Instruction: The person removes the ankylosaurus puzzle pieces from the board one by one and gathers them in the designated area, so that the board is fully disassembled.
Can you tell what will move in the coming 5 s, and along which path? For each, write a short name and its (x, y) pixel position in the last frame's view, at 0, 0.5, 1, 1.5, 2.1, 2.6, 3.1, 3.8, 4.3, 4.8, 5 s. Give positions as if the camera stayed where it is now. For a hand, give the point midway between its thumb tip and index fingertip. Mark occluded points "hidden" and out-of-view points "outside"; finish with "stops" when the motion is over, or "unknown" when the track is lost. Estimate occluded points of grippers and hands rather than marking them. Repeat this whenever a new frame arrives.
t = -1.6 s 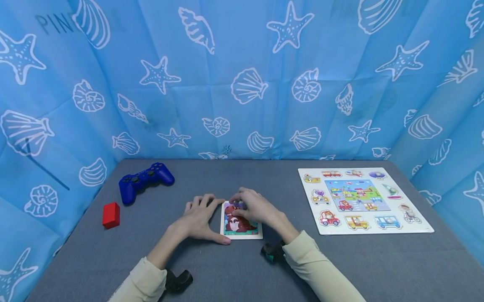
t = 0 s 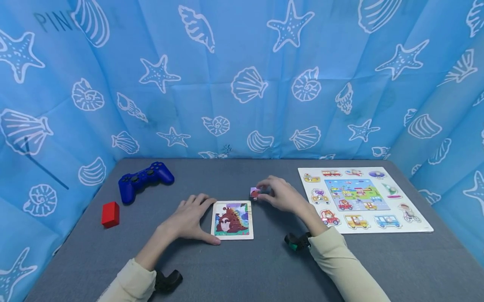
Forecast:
right hand: (262, 193) (270, 196) (266, 199) (265, 200) (265, 199) (260, 196) (248, 196) (227, 204) (227, 212) stops

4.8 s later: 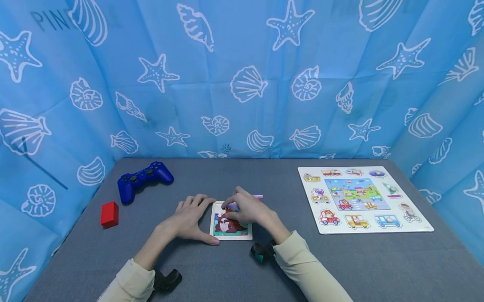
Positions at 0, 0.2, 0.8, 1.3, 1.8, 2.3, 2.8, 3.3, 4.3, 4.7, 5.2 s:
purple and red tabbed puzzle piece: (231, 207) (231, 207) (230, 206) (231, 206) (231, 207) (236, 204) (257, 199) (272, 197) stops
right hand: (228, 213) (228, 213) (228, 213) (231, 209) (233, 209) (239, 204) (261, 198) (276, 197) stops

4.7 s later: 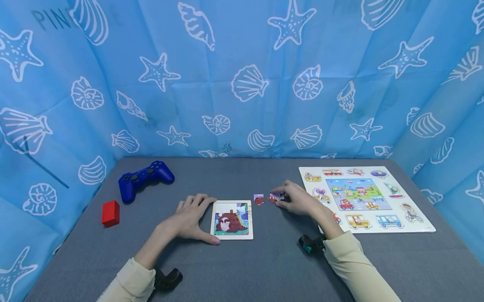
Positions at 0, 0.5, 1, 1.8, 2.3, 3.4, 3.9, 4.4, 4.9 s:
right hand: (278, 198) (278, 198) (278, 197) (267, 195) (251, 201) (242, 215) (243, 215) (242, 210) (243, 210)

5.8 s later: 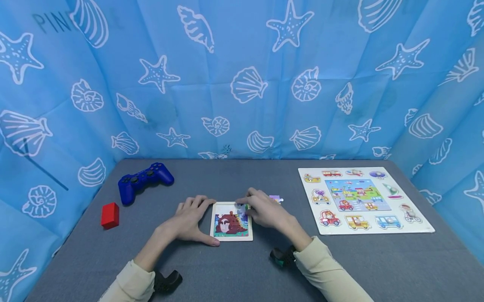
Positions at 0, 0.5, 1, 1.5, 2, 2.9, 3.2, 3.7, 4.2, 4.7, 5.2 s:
purple and green corner puzzle piece: (245, 207) (256, 202) (280, 198) (293, 199) stops
right hand: (245, 209) (259, 200) (283, 195) (295, 197) (291, 198) (292, 200) (291, 199) (279, 194) (262, 195) (241, 201) (225, 212)

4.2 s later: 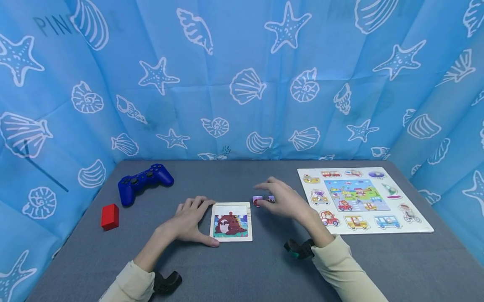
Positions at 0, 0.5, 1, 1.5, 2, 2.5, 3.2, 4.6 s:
blue and dark red edge puzzle piece: (220, 221) (220, 221) (220, 221) (220, 221) (221, 220) (221, 218) (222, 217) (259, 214)
right hand: (261, 196) (240, 201) (225, 213) (222, 222) (223, 223) (222, 222) (223, 219) (260, 214)

